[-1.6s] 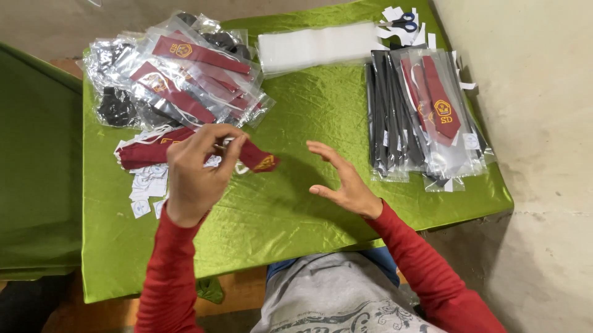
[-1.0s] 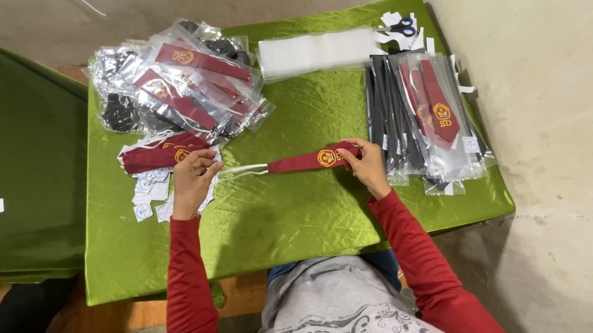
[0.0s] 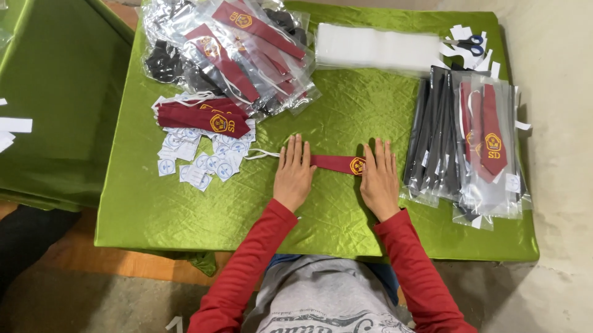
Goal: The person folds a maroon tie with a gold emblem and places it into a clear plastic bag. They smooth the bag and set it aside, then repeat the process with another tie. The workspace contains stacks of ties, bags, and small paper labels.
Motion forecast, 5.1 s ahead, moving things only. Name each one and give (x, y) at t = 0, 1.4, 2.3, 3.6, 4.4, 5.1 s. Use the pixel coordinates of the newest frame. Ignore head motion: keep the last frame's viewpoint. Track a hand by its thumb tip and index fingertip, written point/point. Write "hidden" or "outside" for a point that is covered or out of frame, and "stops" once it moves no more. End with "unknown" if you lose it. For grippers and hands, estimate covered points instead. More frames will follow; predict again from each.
maroon tie with gold emblem: (338, 165) (341, 158) (342, 163) (337, 162) (337, 164) (349, 171)
left hand: (315, 166)/(306, 143) (301, 156)/(300, 154) (325, 181)/(315, 155) (291, 164)/(298, 156) (320, 167)/(322, 154) (340, 162)/(357, 164)
right hand: (365, 165)/(366, 146) (376, 165)/(373, 152) (361, 166)/(364, 147) (367, 167)/(366, 151) (320, 170)/(314, 168) (345, 162)/(352, 150)

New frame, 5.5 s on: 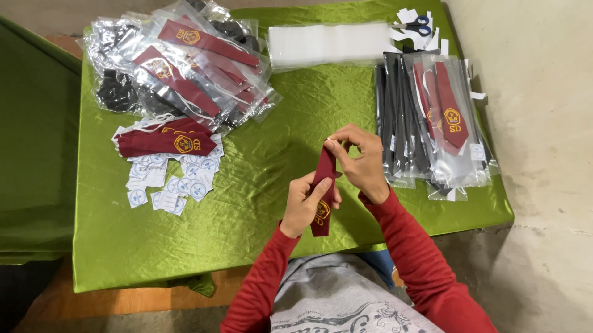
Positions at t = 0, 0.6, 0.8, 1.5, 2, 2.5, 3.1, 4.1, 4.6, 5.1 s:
maroon tie with gold emblem: (325, 185) (316, 177) (317, 171) (315, 163) (314, 165) (315, 168) stops
left hand: (331, 177)/(341, 185) (312, 186)/(316, 200) (316, 180)/(318, 198) (330, 206)/(322, 180) (326, 221)/(318, 198) (310, 178)/(297, 159) (311, 186)/(314, 170) (318, 159)/(315, 134) (319, 156)/(314, 129) (284, 154)/(279, 136)
right hand: (325, 139)/(326, 142) (311, 135)/(314, 136) (310, 129)/(313, 129) (315, 133)/(311, 124) (318, 130)/(321, 120) (327, 170)/(323, 162) (330, 184)/(325, 177) (322, 212)/(316, 204) (331, 214)/(327, 207) (361, 78)/(359, 64)

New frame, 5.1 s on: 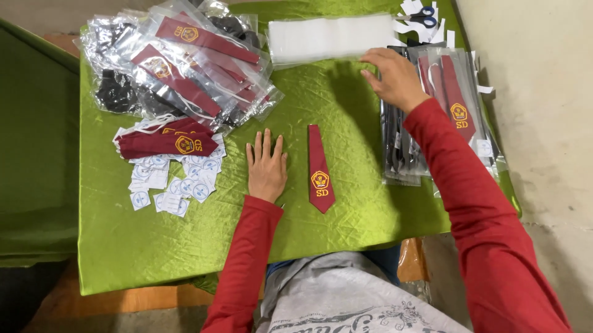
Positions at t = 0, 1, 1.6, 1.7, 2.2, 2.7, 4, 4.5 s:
clear plastic bag: hidden (322, 44) (312, 87) (307, 78) (313, 95) stops
left hand: (285, 154)/(279, 136) (284, 154)/(279, 137) (312, 109)/(306, 101) (311, 115)/(305, 101) (301, 113)/(300, 104) (304, 114)/(302, 106) (306, 119)/(296, 107) (305, 123)/(294, 107)
right hand: (362, 75)/(361, 61) (342, 41)/(336, 49) (322, 75)/(316, 80) (321, 76)/(311, 80) (324, 119)/(326, 103) (314, 126)/(326, 109) (324, 114)/(331, 117) (319, 117)/(336, 126)

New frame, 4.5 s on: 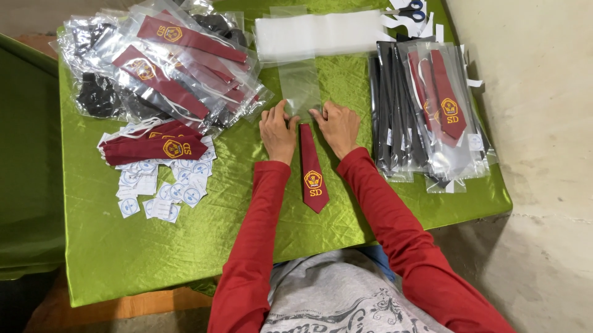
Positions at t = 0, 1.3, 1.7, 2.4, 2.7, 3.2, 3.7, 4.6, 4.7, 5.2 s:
maroon tie with gold emblem: (311, 168) (311, 165) (311, 164) (314, 162) (317, 158) (310, 154) (310, 153) (309, 155) (309, 155) (315, 153)
clear plastic bag: (299, 88) (300, 108) (302, 125) (313, 147) (317, 144) (309, 144) (307, 141) (305, 142) (304, 143) (310, 144)
left hand: (297, 119)/(285, 102) (322, 213)/(314, 200) (320, 208)/(309, 194) (320, 206)/(310, 191) (316, 208)/(312, 199) (312, 208)/(311, 202) (309, 198)/(311, 193) (322, 200)/(311, 184) stops
right hand: (310, 112)/(328, 120) (320, 148)/(327, 148) (328, 179)/(333, 180) (329, 206)/(334, 207) (321, 218)/(318, 201) (311, 175)/(305, 155) (314, 191)/(306, 178) (325, 206)/(324, 204) stops

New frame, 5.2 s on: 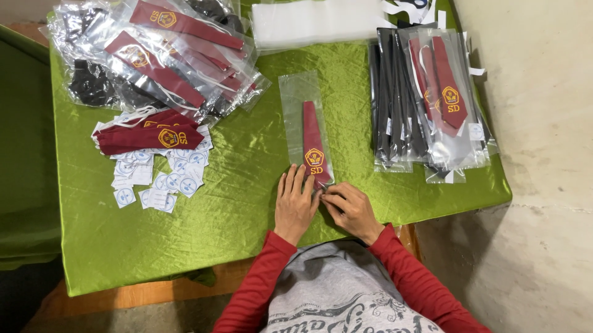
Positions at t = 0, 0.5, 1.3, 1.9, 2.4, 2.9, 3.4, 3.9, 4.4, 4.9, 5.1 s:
maroon tie with gold emblem: (313, 145) (309, 143) (313, 145) (311, 146) (309, 148) (308, 146) (310, 147) (315, 147) (290, 146) (302, 140) (310, 142)
clear plastic bag: (308, 135) (304, 140) (311, 145) (309, 147) (308, 149) (308, 147) (309, 149) (314, 151) (285, 142) (292, 146) (298, 147)
left hand: (320, 191)/(311, 177) (316, 188)/(308, 180) (312, 196)/(307, 180) (322, 212)/(321, 196) (329, 218)/(321, 199) (329, 218)/(320, 199) (330, 212)/(325, 196) (291, 172)/(289, 157) (304, 155)/(294, 141) (266, 155)/(262, 148) (244, 165)/(209, 158)
right hand: (323, 199)/(322, 199) (324, 204)/(324, 205) (324, 141)/(325, 126) (323, 147)/(317, 130) (296, 143)/(289, 120) (315, 133)/(313, 117) (311, 153)/(318, 125) (315, 156)/(319, 130) (309, 159)/(294, 146) (346, 149)/(338, 147) (351, 153)/(344, 155)

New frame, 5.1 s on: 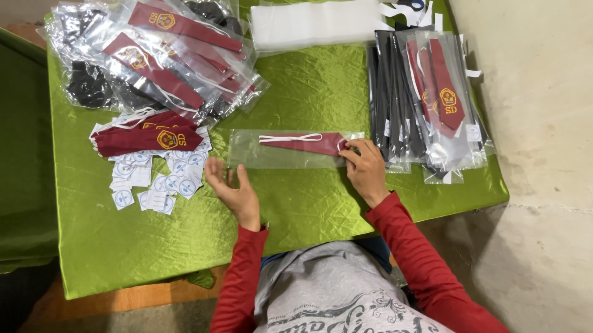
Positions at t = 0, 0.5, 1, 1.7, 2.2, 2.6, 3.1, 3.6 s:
maroon tie with gold emblem: (308, 143) (299, 164) (320, 182) (307, 169) (309, 173) (329, 161) (477, 117) (456, 104)
clear plastic bag: (296, 149) (296, 163) (317, 157) (304, 156) (308, 161) (329, 144) (477, 96) (452, 95)
left hand: (242, 166)/(207, 159) (317, 168)/(322, 150) (320, 163)/(317, 138) (306, 182)/(295, 159) (306, 187)/(296, 162) (320, 219)/(316, 193) (316, 220)/(317, 207) (315, 221)/(317, 208)
right hand: (349, 155)/(342, 156) (345, 145)/(345, 134) (332, 119)/(325, 123) (301, 131)/(296, 135) (306, 121)/(300, 117) (341, 97)/(334, 87) (531, 15)/(509, 21) (453, 34)/(451, 41)

